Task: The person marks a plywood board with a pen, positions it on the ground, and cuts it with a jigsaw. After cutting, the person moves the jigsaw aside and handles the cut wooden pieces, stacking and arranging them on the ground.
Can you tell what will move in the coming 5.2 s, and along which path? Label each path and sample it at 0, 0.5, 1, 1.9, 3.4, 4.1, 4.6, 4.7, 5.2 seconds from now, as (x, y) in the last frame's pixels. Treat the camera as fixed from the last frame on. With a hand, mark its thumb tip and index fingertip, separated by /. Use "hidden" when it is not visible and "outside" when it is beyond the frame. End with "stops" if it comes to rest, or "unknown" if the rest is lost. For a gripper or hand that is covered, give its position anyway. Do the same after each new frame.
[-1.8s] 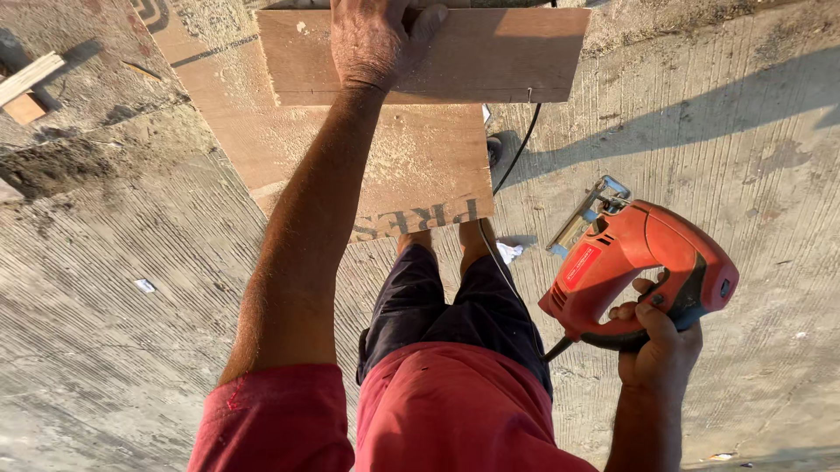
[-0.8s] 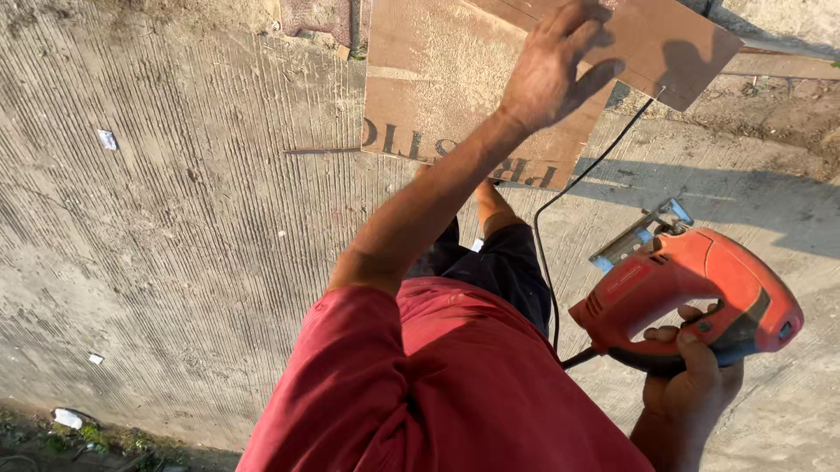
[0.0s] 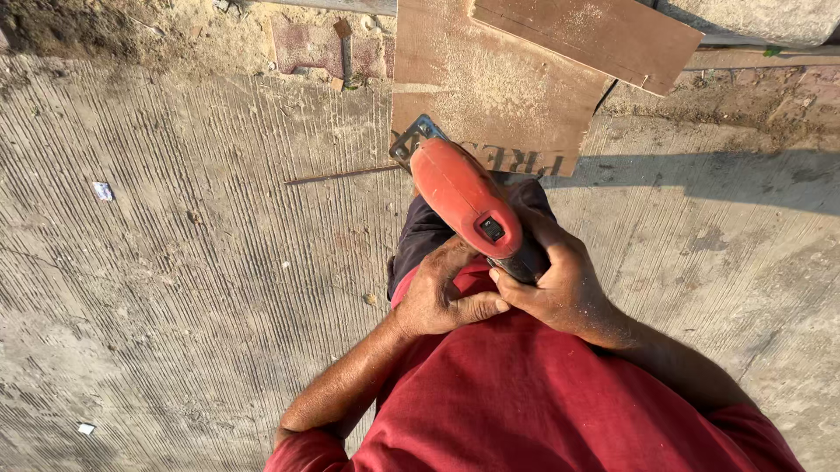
red corded jigsaw: (467, 203) outside outside outside stops
short rectangular plywood board: (585, 37) (585, 37) (585, 37) (585, 37) (585, 37) (585, 37) (585, 19) (556, 18) (392, 93)
L-shaped plywood square: hidden hidden hidden outside outside outside (356, 28) (355, 31) (331, 14)
left hand: (510, 308)/(510, 243) (492, 210)/(477, 191) (468, 261)/(454, 251) (210, 84)/(202, 79) outside (241, 125)/(213, 78) (353, 173)/(323, 132) (355, 177)/(319, 133) (341, 185)/(283, 120)
right hand: (501, 266)/(508, 213) outside outside outside (371, 7)/outside (468, 31)/outside (537, 55)/outside (521, 54)/outside (398, 119)/(383, 44)

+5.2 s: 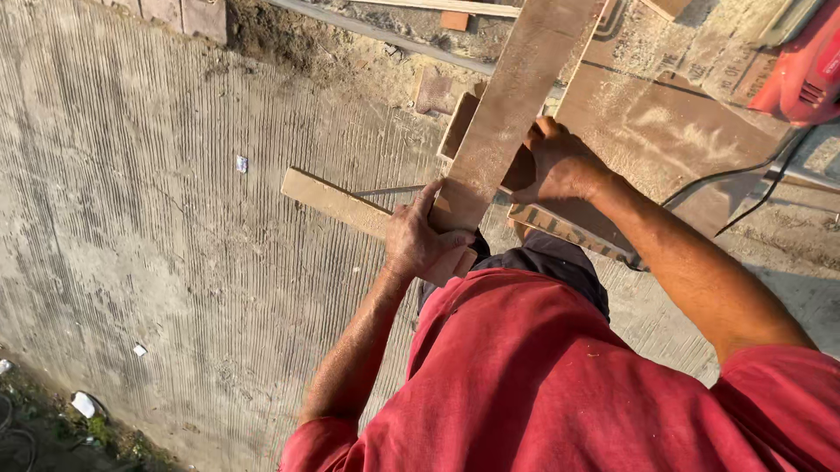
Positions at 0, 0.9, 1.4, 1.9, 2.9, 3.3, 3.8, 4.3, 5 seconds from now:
short rectangular plywood board: (532, 181) (540, 236) (548, 243) (567, 251) (560, 251) (566, 251) (541, 258) (564, 258) (553, 177)
L-shaped plywood square: (505, 111) (603, 142) (657, 175) (682, 195) (670, 199) (669, 196) (647, 186) (676, 180) (613, 268)
left hand: (467, 246)/(438, 182) (415, 269)/(341, 219) (455, 246)/(454, 208) (472, 259)/(472, 221) (466, 256)/(460, 219) (465, 255)/(458, 219) (459, 238)/(457, 202) (424, 196)/(452, 168) outside
right hand: (526, 200)/(532, 136) (550, 203)/(550, 170) (586, 230)/(592, 173) (614, 233)/(625, 178) (614, 235)/(629, 182) (617, 234)/(633, 184) (554, 239)/(577, 178) (579, 222)/(601, 178) (556, 205)/(585, 205)

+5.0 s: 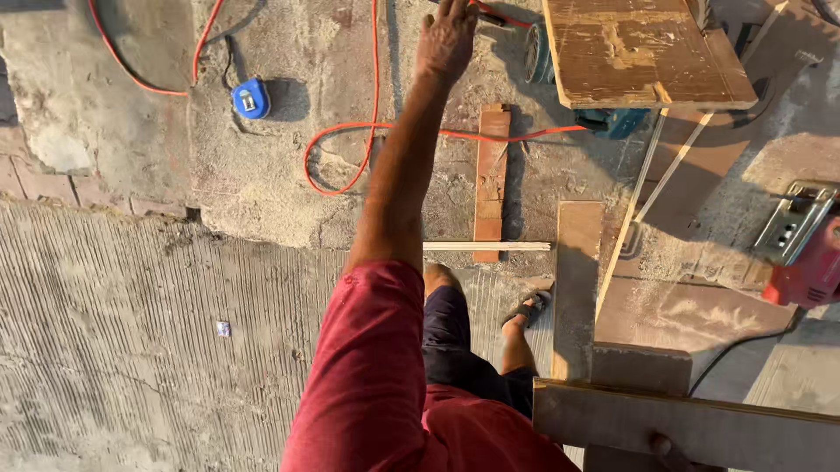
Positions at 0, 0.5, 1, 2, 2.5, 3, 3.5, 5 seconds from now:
short rectangular plywood board: (639, 380) outside outside outside outside outside outside outside
L-shaped plywood square: (696, 426) (662, 457) (616, 448) outside outside outside outside (689, 442)
black pen: (486, 17) hidden hidden outside outside outside outside (479, 419)
right hand: (660, 418)/(674, 399) (615, 471)/(641, 433) (602, 433)/(625, 399) outside/(708, 447) outside outside outside (651, 429)/(646, 407)

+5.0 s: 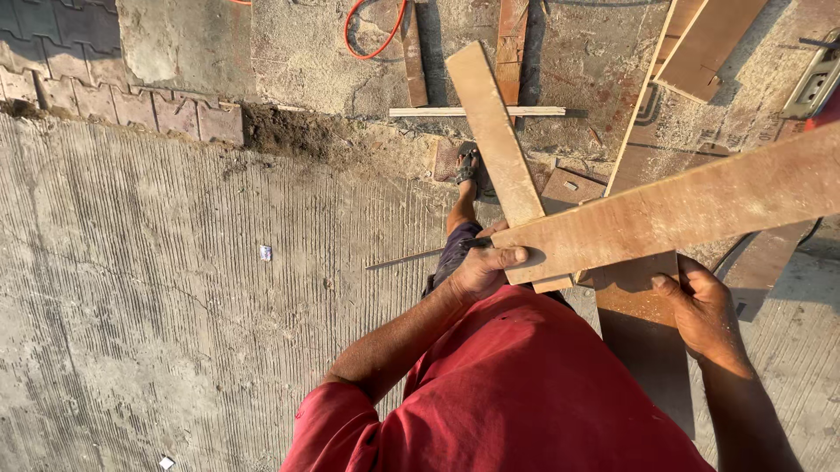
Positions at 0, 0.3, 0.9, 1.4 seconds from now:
short rectangular plywood board: (646, 341) (630, 268) (622, 246) (664, 253)
L-shaped plywood square: (676, 214) (432, 72) outside outside
black pen: (482, 241) (357, 197) (345, 123) (383, 177)
left hand: (519, 254)/(537, 226) (381, 181)/(395, 154) (351, 81)/(362, 79) (392, 148)/(401, 151)
right hand: (656, 279)/(655, 265) (656, 233)/(654, 224) (658, 207)/(654, 202) (708, 221)/(701, 215)

